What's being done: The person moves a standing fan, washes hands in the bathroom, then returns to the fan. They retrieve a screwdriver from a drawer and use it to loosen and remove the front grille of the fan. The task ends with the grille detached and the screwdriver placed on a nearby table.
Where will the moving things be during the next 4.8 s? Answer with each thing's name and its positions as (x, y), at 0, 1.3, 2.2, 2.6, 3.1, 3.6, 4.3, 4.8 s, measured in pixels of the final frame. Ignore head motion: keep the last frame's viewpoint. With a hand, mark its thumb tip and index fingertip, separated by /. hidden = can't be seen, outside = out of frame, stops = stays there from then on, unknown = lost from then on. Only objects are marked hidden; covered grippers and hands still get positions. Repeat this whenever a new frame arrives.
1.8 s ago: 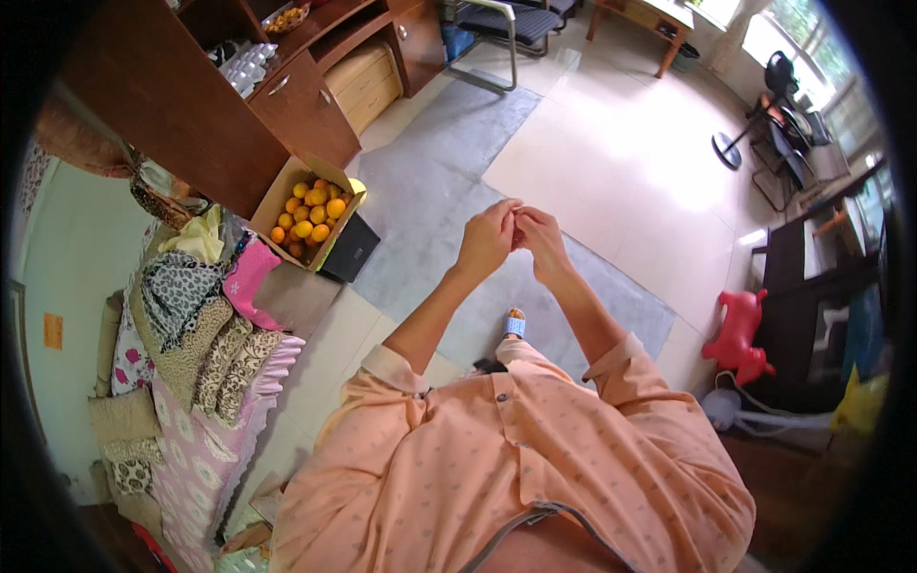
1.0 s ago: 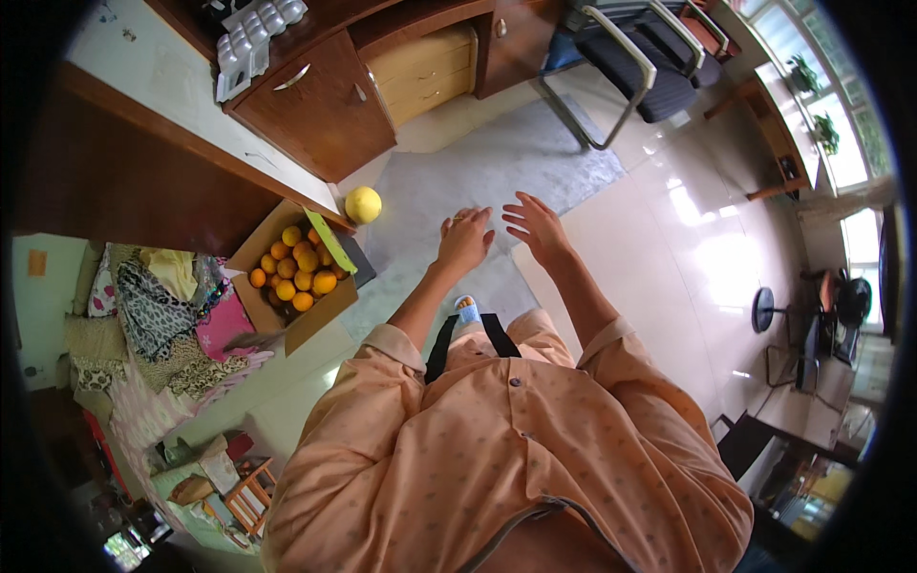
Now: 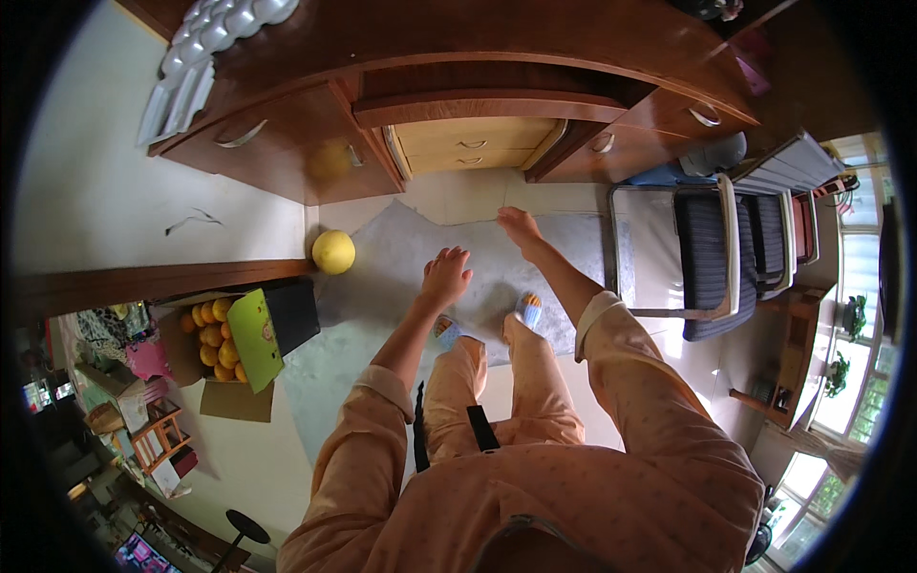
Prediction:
light wooden drawer: (471, 140) (481, 172) stops
small black-handled screwdriver: hidden hidden (533, 139) (531, 155) (533, 159) (519, 145) hidden hidden
left hand: (467, 274)/(464, 255) (449, 193)/(448, 183) (453, 199)/(449, 189) (458, 199)/(452, 188) (474, 202)/(469, 187) (470, 177)/(464, 164) (446, 145)/(446, 138) (452, 154)/(450, 148)
right hand: (497, 220)/(496, 215) (477, 225)/(475, 204) (536, 149)/(530, 143) (538, 161)/(538, 159) (543, 169)/(542, 159) (526, 153)/(524, 149) (484, 156)/(487, 146) (554, 169)/(555, 155)

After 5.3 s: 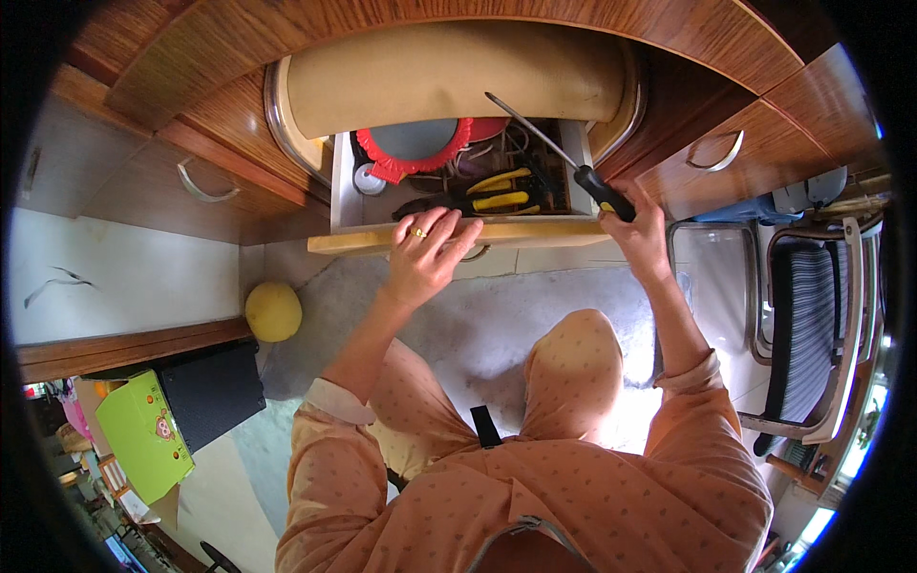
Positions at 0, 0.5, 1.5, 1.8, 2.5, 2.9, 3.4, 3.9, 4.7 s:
light wooden drawer: (461, 201) (463, 150) (412, 176) (412, 176) hidden hidden hidden hidden hidden
long black and yellow screwdriver: (575, 168) (554, 165) (145, 561) hidden hidden hidden hidden hidden hidden
left hand: (458, 240)/(477, 223) (463, 141)/(444, 83) unknown
right hand: (605, 213)/(610, 191) (576, 211)/(577, 195) unknown

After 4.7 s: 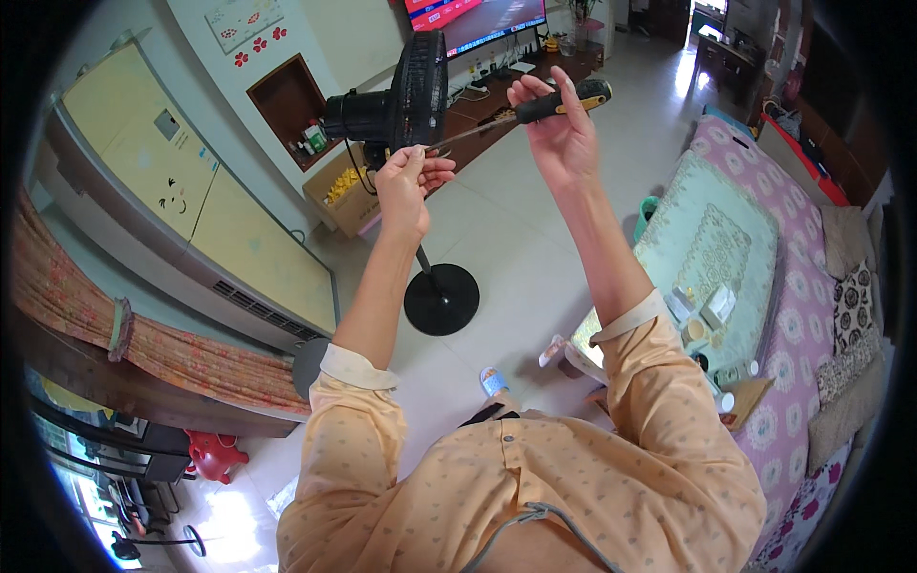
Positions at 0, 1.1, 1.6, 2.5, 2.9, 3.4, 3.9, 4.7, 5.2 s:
long black and yellow screwdriver: (519, 116) (458, 7) (453, 19) (468, 34) (470, 35) (459, 34) (460, 27) (467, 38) (466, 47)
left hand: (417, 145)/(432, 151) (438, 68)/(407, 53) (442, 63)/(415, 53) (444, 64)/(429, 54) (439, 68)/(424, 56) (433, 67)/(413, 59) (438, 56)/(418, 51) (434, 61)/(413, 59) (425, 66)/(407, 60)
right hand: (573, 82)/(556, 71) outside (438, 15)/(438, 22) (454, 34)/(465, 37) (457, 37)/(469, 40) (447, 36)/(457, 38) (450, 28)/(458, 32) (456, 39)/(465, 42) (457, 54)/(466, 54)

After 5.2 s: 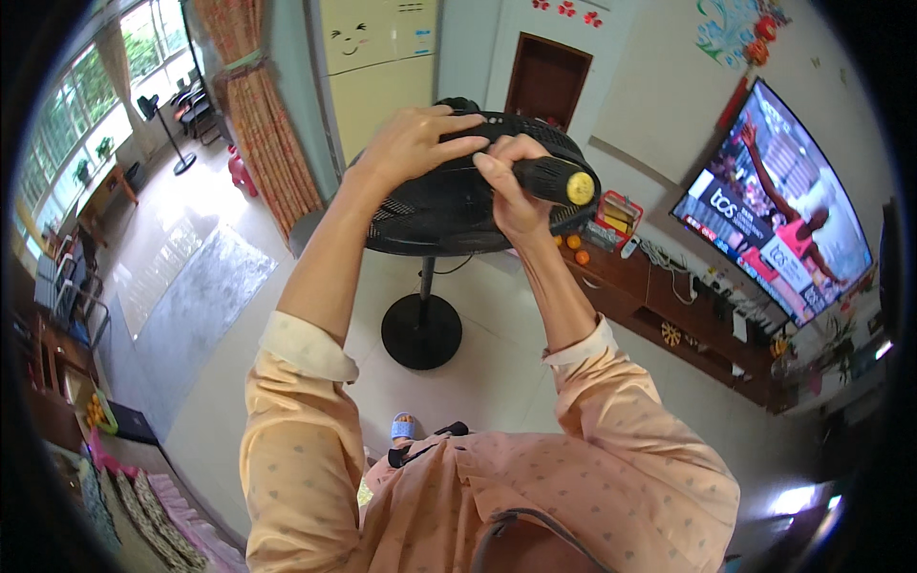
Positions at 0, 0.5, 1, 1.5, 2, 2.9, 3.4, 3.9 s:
long black and yellow screwdriver: (513, 170) (514, 135) (636, 202) (656, 218) (663, 197) (620, 222) (625, 165) (597, 141)
left hand: (474, 142)/(474, 116) (466, 116)/(461, 94) (452, 106)/(452, 86) (433, 112)/(440, 91) (439, 126)/(447, 94) (513, 157)/(506, 118) (530, 133)/(499, 97) (528, 140)/(506, 103)
right hand: (476, 162)/(498, 176) (487, 117)/(502, 132) (672, 186)/(660, 195) (681, 208)/(672, 214) (692, 191)/(683, 198) (627, 242)/(612, 233) (638, 179)/(618, 161) (608, 147)/(607, 139)

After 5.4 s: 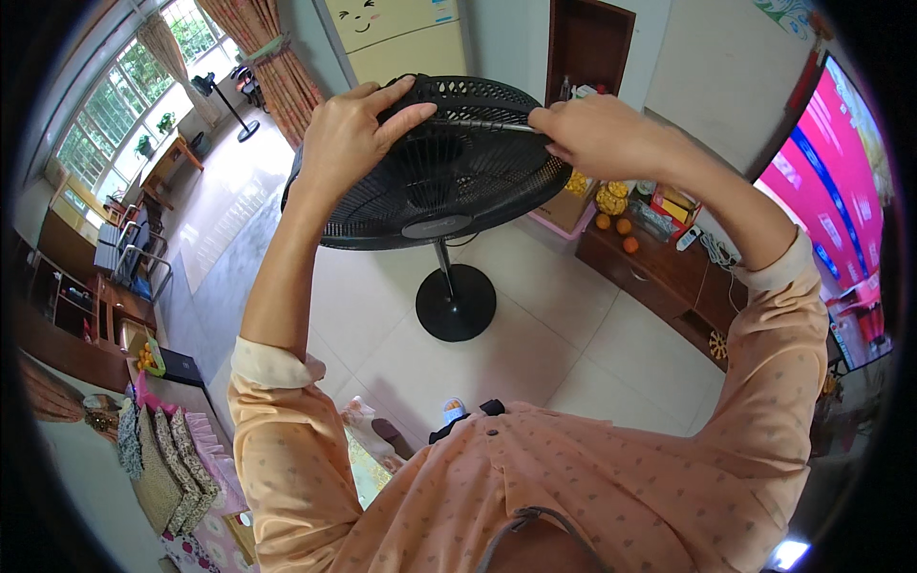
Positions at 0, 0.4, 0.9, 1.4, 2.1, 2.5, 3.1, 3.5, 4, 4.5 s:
long black and yellow screwdriver: (547, 132) (583, 134) (632, 155) (619, 174) (594, 158) (578, 167) (572, 175) (577, 133) (581, 151) (581, 120)
left hand: (425, 113)/(402, 82) (426, 107)/(404, 78) (390, 120)/(402, 97) (409, 113)/(413, 99) (412, 111)/(404, 97) (416, 110)/(402, 85) (419, 113)/(406, 85) (412, 98)/(398, 79) (422, 117)/(403, 88) (422, 122)/(405, 89)
right hand: (560, 141)/(551, 127) (589, 150)/(579, 128) (634, 174)/(623, 157) (616, 188)/(603, 173) (600, 176)/(577, 133) (579, 190)/(563, 144) (573, 197)/(555, 150) (590, 159)/(559, 113) (593, 166)/(563, 132) (611, 125)/(563, 101)

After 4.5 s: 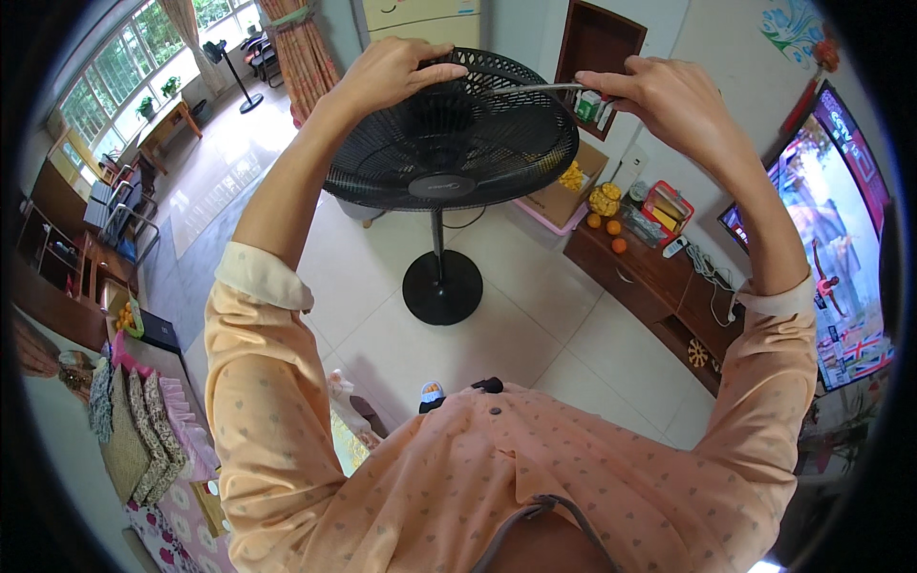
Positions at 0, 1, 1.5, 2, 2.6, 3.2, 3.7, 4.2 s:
long black and yellow screwdriver: (598, 89) (529, 79) (513, 111) (505, 121) (498, 133) (504, 124) stops
right hand: (622, 97)/(585, 72) (545, 98)/(528, 66) (519, 149)/(514, 140) (511, 161)/(521, 161) (499, 172)/(508, 167) (505, 163)/(519, 162) (512, 160)/(521, 157) (520, 162)/(521, 157)

